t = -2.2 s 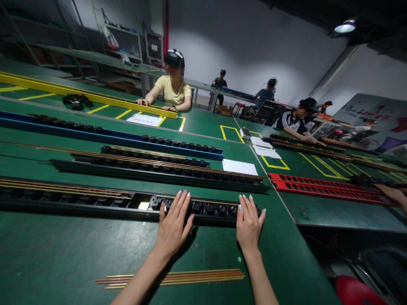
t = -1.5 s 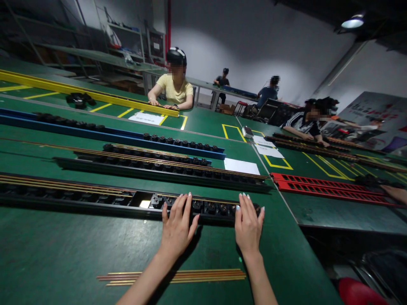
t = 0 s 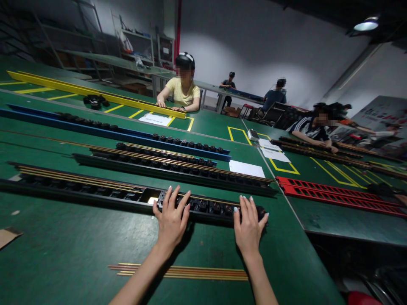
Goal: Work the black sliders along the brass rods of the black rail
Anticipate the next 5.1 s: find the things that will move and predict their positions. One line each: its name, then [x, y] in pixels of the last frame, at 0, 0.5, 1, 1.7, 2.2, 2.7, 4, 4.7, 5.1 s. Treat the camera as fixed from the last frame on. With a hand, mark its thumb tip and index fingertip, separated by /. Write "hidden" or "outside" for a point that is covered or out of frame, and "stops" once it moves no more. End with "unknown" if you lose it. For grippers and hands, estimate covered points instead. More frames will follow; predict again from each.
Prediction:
right hand: [237, 211]/[240, 198] [235, 210]/[236, 195] [231, 211]/[235, 195] [221, 212]/[228, 195] [215, 214]/[222, 195] [211, 214]/[220, 195] [222, 211]/[227, 195] [226, 211]/[230, 195] [232, 210]/[233, 196]

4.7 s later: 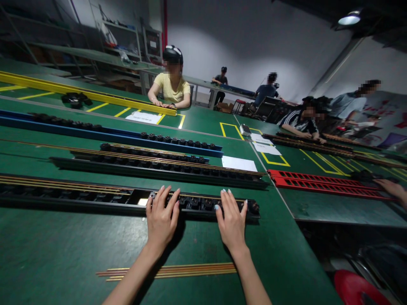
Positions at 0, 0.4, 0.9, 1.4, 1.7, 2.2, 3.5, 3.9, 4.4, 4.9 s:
right hand: [218, 207]/[222, 191] [224, 206]/[225, 191] [234, 205]/[232, 196] [237, 206]/[235, 197] [237, 206]/[235, 196] [231, 206]/[232, 193] [211, 213]/[218, 193] [211, 213]/[216, 193] [207, 215]/[213, 194] [203, 216]/[210, 195]

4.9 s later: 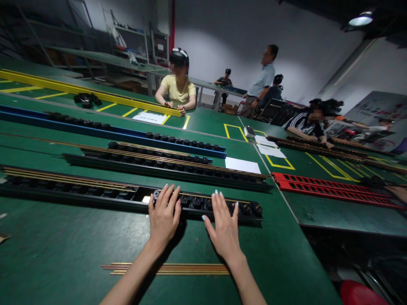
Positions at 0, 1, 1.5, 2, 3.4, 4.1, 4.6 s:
right hand: [205, 216]/[213, 195] [201, 218]/[207, 196] [199, 219]/[205, 197] [194, 220]/[200, 197] [186, 221]/[192, 197] [196, 214]/[204, 193] [204, 211]/[212, 192]

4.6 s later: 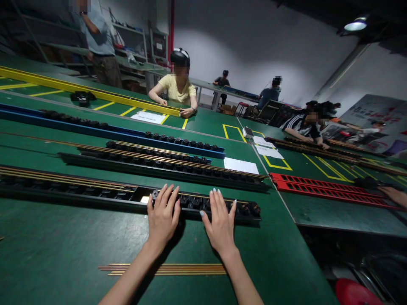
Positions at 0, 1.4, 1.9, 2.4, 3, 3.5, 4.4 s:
left hand: [177, 202]/[180, 188] [177, 203]/[179, 188] [179, 203]/[179, 185] [183, 205]/[183, 187] [188, 206]/[190, 189] [195, 209]/[197, 192] [202, 211]/[200, 193]
right hand: [203, 211]/[211, 192] [232, 205]/[233, 193] stops

